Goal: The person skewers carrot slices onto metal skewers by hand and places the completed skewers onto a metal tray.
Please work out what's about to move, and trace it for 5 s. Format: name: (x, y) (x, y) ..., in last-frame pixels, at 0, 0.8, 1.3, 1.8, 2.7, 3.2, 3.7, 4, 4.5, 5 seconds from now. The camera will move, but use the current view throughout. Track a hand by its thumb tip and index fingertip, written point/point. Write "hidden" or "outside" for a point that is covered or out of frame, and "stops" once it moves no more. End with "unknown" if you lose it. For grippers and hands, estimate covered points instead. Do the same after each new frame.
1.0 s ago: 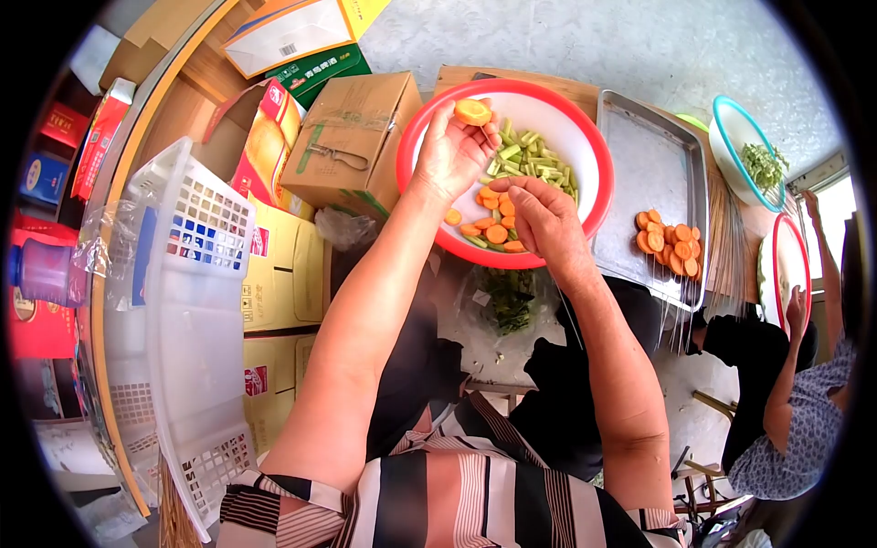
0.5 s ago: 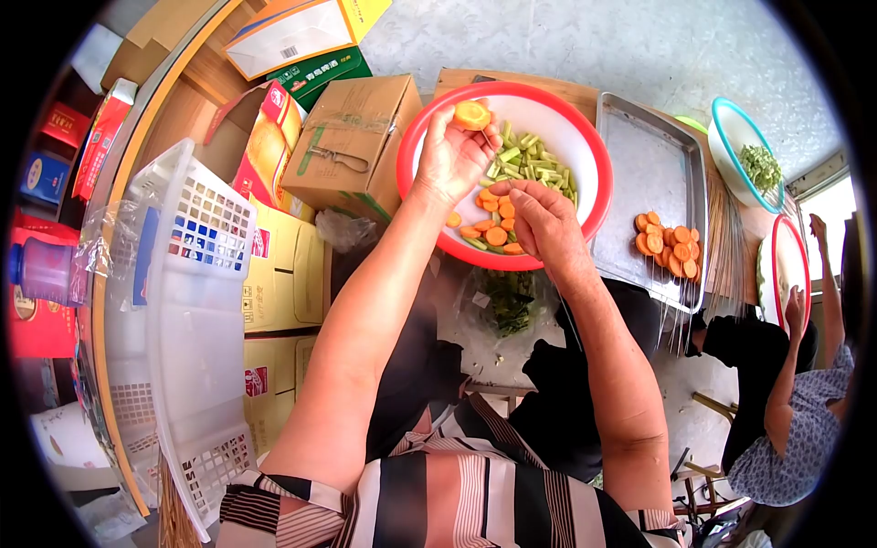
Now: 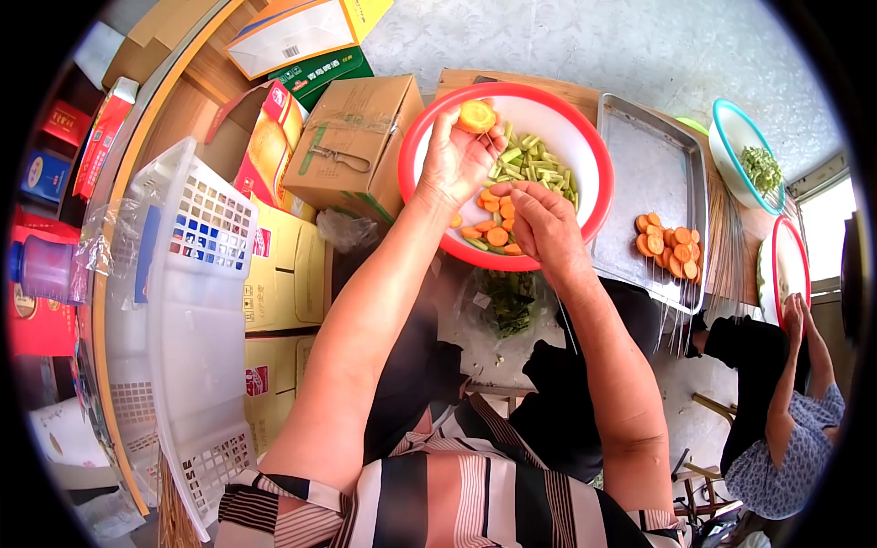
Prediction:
thin metal skewer: (502, 175) (511, 171) (515, 172) (518, 165) (547, 160) (576, 163) (572, 164) (565, 168) (523, 181) (515, 188)
large round carrot slice: (476, 116) (491, 121) (499, 127) (513, 136) (538, 134) (572, 138) (569, 142) (559, 145) (513, 158) (501, 165)
small carrot slice: hidden hidden hidden hidden hidden hidden hidden (507, 163) (473, 112) (464, 111)
left hand: (458, 106)/(491, 103) (473, 110)/(506, 109) (483, 114)/(517, 116) (490, 125)/(529, 124) (460, 110)/(501, 118) (501, 222)/(501, 214) (494, 237)/(505, 226) (509, 167)/(513, 160) (466, 115)/(471, 107) (449, 107)/(461, 103)
right hand: (518, 193)/(495, 196) (519, 183)/(497, 184) (520, 179)/(500, 185) (521, 172)/(502, 181) (548, 163)/(532, 168) (579, 165)/(563, 169) (576, 167)/(560, 171) (569, 170)/(553, 177) (530, 185)/(513, 197) (523, 190)/(505, 205)

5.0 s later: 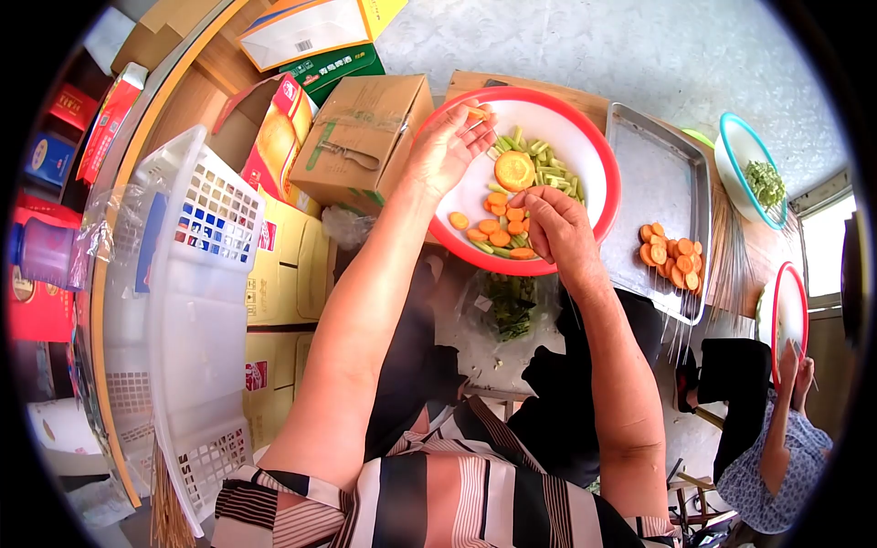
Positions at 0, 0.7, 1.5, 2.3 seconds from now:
left hand: (463, 109)/(476, 105) (456, 105)/(472, 105) (464, 106)/(476, 102) (480, 114)/(493, 110)

